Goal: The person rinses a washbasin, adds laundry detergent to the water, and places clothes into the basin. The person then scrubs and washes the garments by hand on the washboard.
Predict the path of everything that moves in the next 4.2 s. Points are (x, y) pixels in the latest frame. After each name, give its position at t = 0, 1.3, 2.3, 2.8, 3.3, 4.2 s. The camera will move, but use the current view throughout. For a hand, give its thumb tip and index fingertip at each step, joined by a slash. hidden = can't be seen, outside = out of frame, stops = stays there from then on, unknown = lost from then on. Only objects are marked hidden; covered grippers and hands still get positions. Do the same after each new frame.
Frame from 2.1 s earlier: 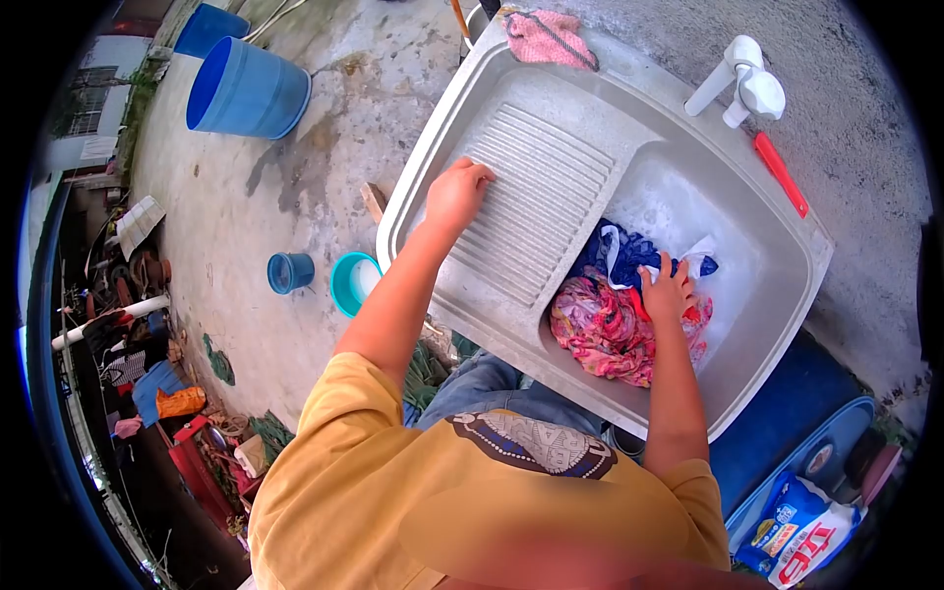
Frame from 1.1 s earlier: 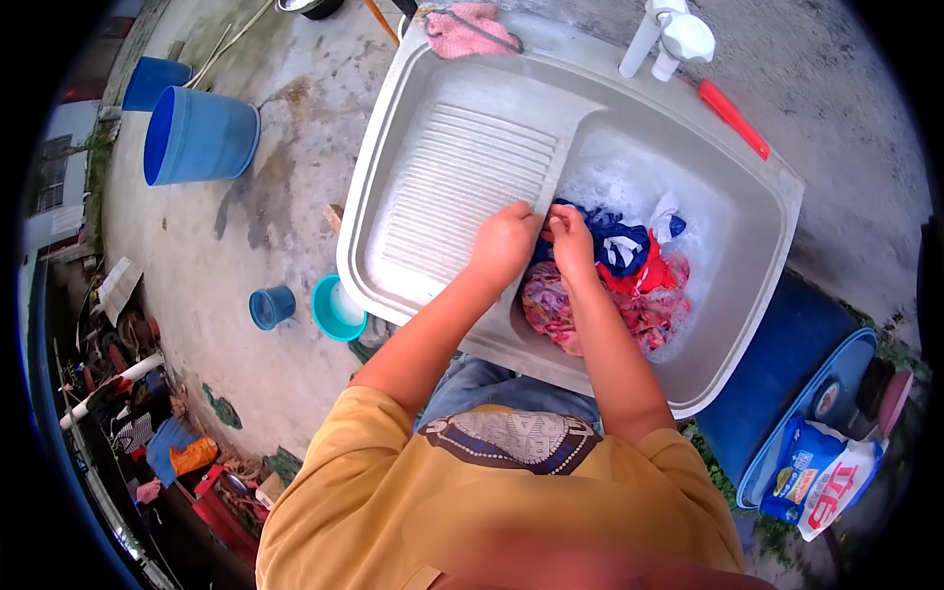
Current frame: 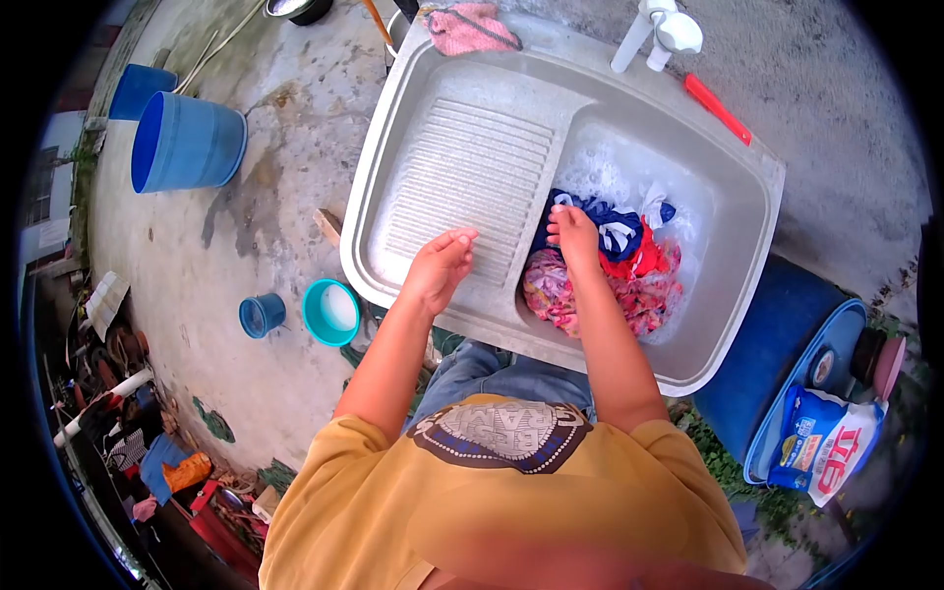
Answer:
blue garment with white trim: (612, 229) (612, 229) (612, 229) (591, 222) (613, 223) (466, 163)
left hand: (467, 237)/(475, 233) (285, 251)/(293, 236) (417, 279)/(412, 278) (326, 295)/(311, 268) (550, 179)/(583, 190) (464, 103)/(454, 97)
right hand: (556, 206)/(551, 211) (376, 352)/(380, 349) (605, 253)/(607, 241) (614, 205)/(619, 206) (713, 221)/(643, 158) (472, 102)/(479, 91)

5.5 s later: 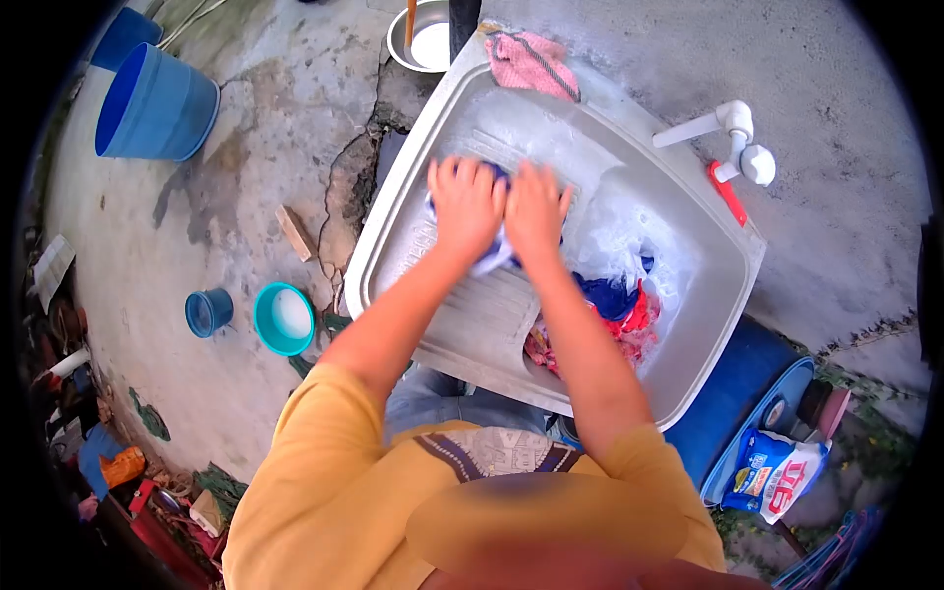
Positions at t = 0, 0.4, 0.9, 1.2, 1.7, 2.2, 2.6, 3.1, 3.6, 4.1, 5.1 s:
blue garment with white trim: (497, 229) (502, 216) (490, 255) (497, 230) (509, 215) (507, 224) (498, 260) (499, 241) (500, 226) (505, 214) (475, 263)
left hand: (502, 185)/(489, 178) (517, 154)/(505, 146) (489, 219)/(484, 209) (504, 170)/(490, 173) (516, 146)/(505, 147) (520, 158)/(508, 160) (495, 276)/(487, 276) (492, 257)/(488, 251) (518, 164)/(509, 163) (523, 152)/(511, 155) (476, 286)/(469, 279)
right hand: (512, 193)/(520, 179) (520, 153)/(528, 146) (496, 219)/(499, 211) (512, 184)/(521, 165) (530, 150)/(535, 142) (525, 158)/(529, 156) (497, 275)/(502, 262) (501, 259)/(503, 246) (530, 170)/(538, 158) (526, 151)/(529, 149) (479, 290)/(483, 280)

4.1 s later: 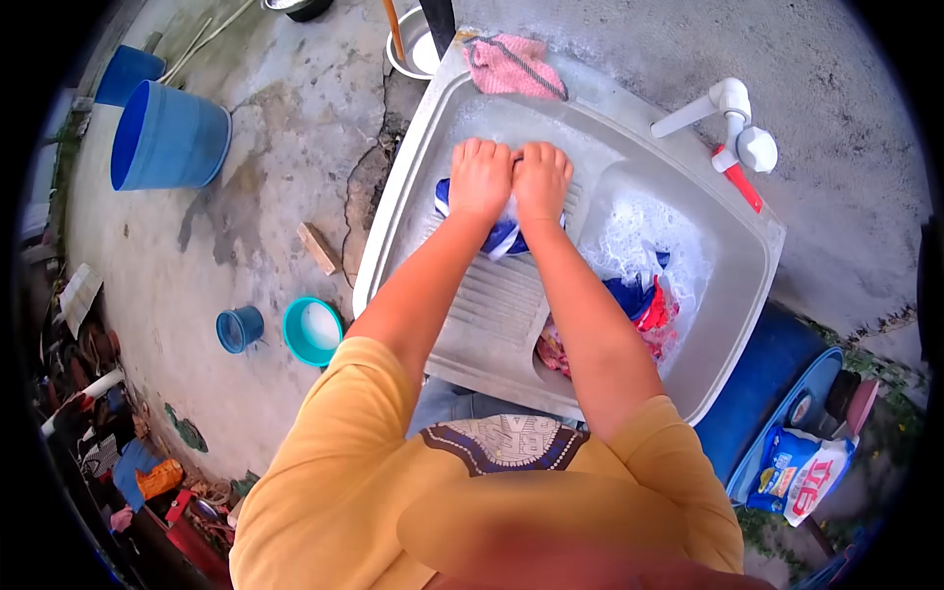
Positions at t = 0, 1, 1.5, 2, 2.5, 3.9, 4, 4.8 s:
blue garment with white trim: (501, 224) (476, 276) (488, 254) (497, 227) (493, 238) (491, 264) (496, 266) (603, 280)
left hand: (514, 159)/(503, 163) (476, 299)/(469, 292) (490, 239)/(487, 232) (515, 152)/(504, 154) (511, 176)/(500, 177) (499, 240)/(494, 234) (501, 233)/(493, 233) (461, 262)/(461, 262)
right hand: (518, 157)/(522, 155) (482, 302)/(485, 291) (504, 247)/(511, 230) (528, 163)/(538, 155) (513, 184)/(519, 175) (506, 224)/(506, 229) (505, 214)/(506, 220) (716, 310)/(724, 310)

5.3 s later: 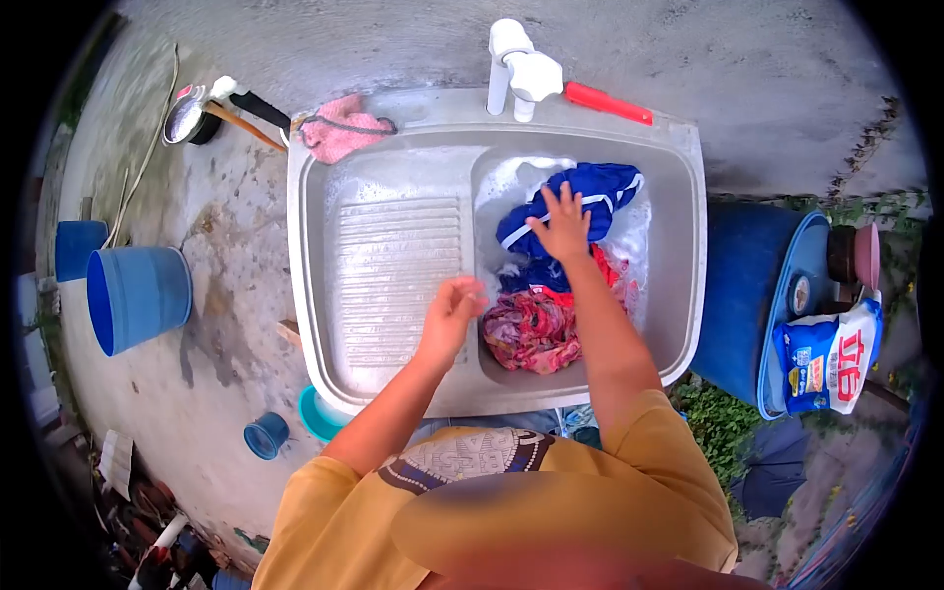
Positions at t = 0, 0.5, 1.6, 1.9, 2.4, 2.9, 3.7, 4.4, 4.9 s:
blue garment with white trim: (572, 205) (555, 208) (525, 259) (524, 223) (523, 223) (407, 274) (389, 267) stops
left hand: (471, 296)/(475, 282) (468, 304)/(475, 296) (524, 261)/(512, 253) (463, 219)/(472, 226) (463, 264)/(470, 258) (391, 261)/(397, 256) (360, 215)/(362, 209) (376, 259)/(373, 252) (369, 214)/(367, 207)
right hand: (531, 221)/(546, 189) (545, 197)/(558, 178) (536, 229)/(526, 233) (601, 198)/(605, 199) (537, 214)/(549, 186) (414, 258)/(411, 242) (385, 210)/(378, 196) (400, 256)/(394, 244) (398, 209)/(391, 192)

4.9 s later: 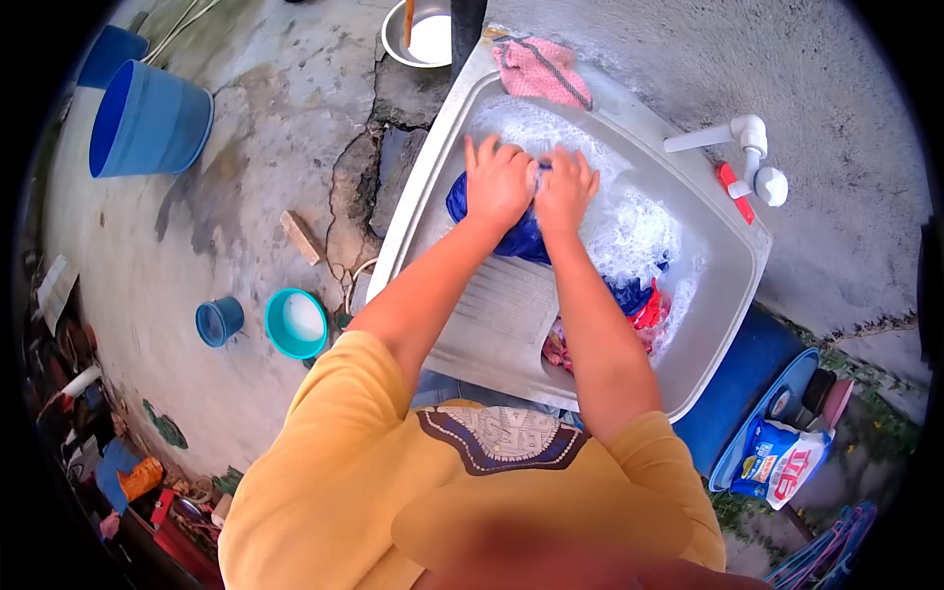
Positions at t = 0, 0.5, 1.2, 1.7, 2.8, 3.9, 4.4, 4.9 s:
blue garment with white trim: (516, 224) (508, 229) (520, 224) (518, 219) (511, 249) (513, 260) (516, 224) (526, 202)
left hand: (531, 165)/(526, 157) (524, 165)/(516, 162) (532, 165)/(520, 163) (532, 156)/(521, 159) (508, 257)/(501, 254) (517, 233)/(512, 226) (533, 162)/(525, 159) (536, 147)/(527, 142)
right hand: (546, 174)/(549, 156) (531, 178)/(534, 168) (548, 177)/(551, 163) (537, 168)/(539, 167) (515, 271)/(518, 263) (524, 244)/(529, 233) (546, 171)/(549, 165) (554, 154)/(559, 142)

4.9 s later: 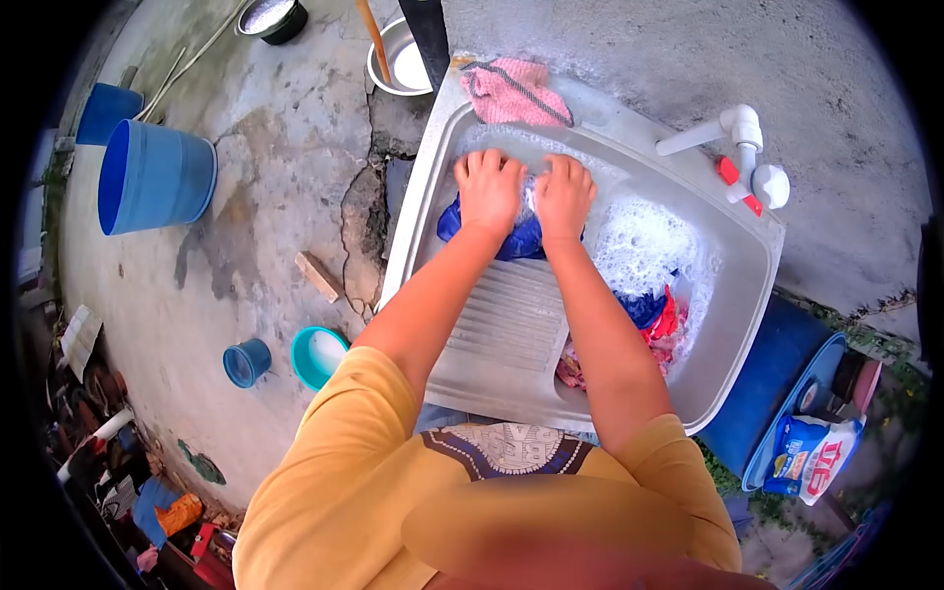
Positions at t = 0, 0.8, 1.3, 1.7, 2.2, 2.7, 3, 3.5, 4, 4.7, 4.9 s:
blue garment with white trim: (519, 232) (520, 272) (522, 243) (520, 294) (513, 316) (531, 311) (506, 328) (468, 361) (479, 376) (503, 320) (505, 336)
left hand: (521, 174)/(513, 170) (517, 232)/(508, 228) (523, 187)/(515, 184) (520, 254)/(514, 253) (512, 335)/(510, 333) (534, 280)/(525, 279) (475, 330)/(461, 300) (356, 312)/(363, 323) (396, 428)/(408, 418) (388, 317)/(393, 320) (410, 348)/(417, 344)
right hand: (543, 177)/(546, 164) (533, 241)/(539, 230) (544, 192)/(543, 185) (524, 253)/(533, 252) (530, 324)/(524, 321) (542, 254)/(533, 262) (531, 342)/(553, 317) (747, 401)/(750, 400) (520, 354)/(536, 321) (609, 344)/(607, 337) (580, 317)/(582, 300)

